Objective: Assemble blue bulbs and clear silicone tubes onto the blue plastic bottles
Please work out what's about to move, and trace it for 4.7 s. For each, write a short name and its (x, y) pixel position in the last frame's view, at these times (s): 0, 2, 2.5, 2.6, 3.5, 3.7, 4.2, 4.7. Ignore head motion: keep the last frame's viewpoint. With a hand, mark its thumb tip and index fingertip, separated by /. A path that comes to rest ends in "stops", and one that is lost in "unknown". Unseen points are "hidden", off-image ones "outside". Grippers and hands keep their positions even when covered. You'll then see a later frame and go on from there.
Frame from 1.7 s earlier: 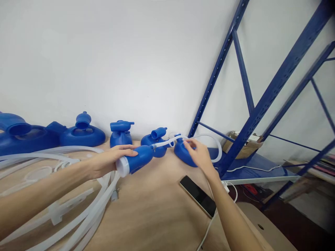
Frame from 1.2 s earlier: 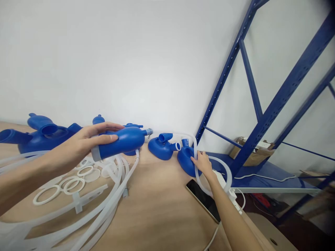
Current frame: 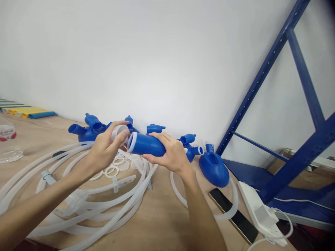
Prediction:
blue plastic bulb with nozzle: (148, 145) (151, 152) (128, 154) (126, 154) (125, 152) (119, 157) (119, 155) (131, 149)
clear silicone tube: (221, 217) (226, 220) (211, 208) (214, 208) (216, 212) (214, 213) (216, 222) (221, 224)
left hand: (128, 129)/(128, 125) (121, 161)/(106, 166) (124, 163)/(122, 143) (121, 161)/(119, 142) (122, 160)/(118, 142) (124, 167)/(116, 145) (126, 157)/(113, 148) (137, 147)/(122, 145)
right hand: (142, 155)/(148, 134) (147, 161)/(150, 141) (138, 169)/(142, 139) (146, 161)/(146, 145) (149, 156)/(150, 150) (142, 162)/(144, 156) (138, 163)/(151, 160) (147, 154)/(155, 153)

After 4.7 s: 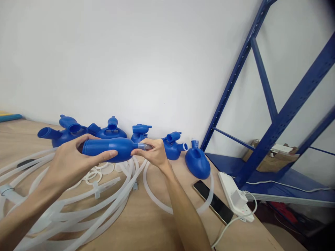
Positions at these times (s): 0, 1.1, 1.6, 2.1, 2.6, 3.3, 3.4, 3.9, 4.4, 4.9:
blue plastic bulb with nozzle: (110, 149) (92, 150) (70, 167) (76, 170) (100, 151) (167, 163) (164, 164) (128, 143) (152, 139) (200, 149)
clear silicone tube: (199, 211) (204, 220) (190, 222) stops
small white-rimmed cap: (185, 146) (185, 146) (185, 147) (185, 147) (184, 147) (181, 148) (185, 145) (117, 163) hidden hidden
left hand: (116, 147)/(101, 146) (90, 145)/(84, 154) (70, 168)/(72, 159) (74, 173)/(75, 163) (100, 148)/(100, 140) (171, 149)/(166, 150) (170, 150)/(165, 147) (137, 134)/(132, 136) (153, 130)/(152, 133) (197, 141)/(192, 144)
right hand: (128, 152)/(138, 151) (142, 137)/(148, 140) unknown

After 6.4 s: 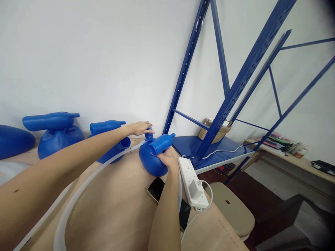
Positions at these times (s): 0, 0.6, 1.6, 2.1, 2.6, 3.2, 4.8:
blue plastic bulb with nozzle: hidden (160, 144) (159, 143) (158, 144) (157, 145) (157, 145) (150, 152)
small clear plastic plug: (149, 130) (148, 129) (146, 125) (142, 122) hidden hidden hidden
blue plastic bottle: hidden (152, 160) (152, 159) (150, 160) (149, 161) (148, 161) (140, 164)
left hand: (153, 131)/(152, 126) (149, 130)/(151, 129) (145, 124)/(147, 123) (146, 120)/(144, 119) (146, 126)/(139, 125) (144, 129)/(139, 131) (55, 232)/(60, 211)

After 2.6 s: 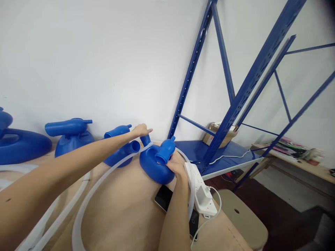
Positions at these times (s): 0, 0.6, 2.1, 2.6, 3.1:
blue plastic bulb with nozzle: (165, 151) (165, 151) (159, 158) stops
clear silicone tube: (77, 234) (77, 234) (77, 234) outside (148, 221)
blue plastic bottle: (156, 166) (156, 166) (149, 169) stops
left hand: (152, 131)/(146, 130) (151, 134)/(146, 136) (74, 233)/(77, 212) (90, 205)/(111, 175) (93, 145)/(102, 134)

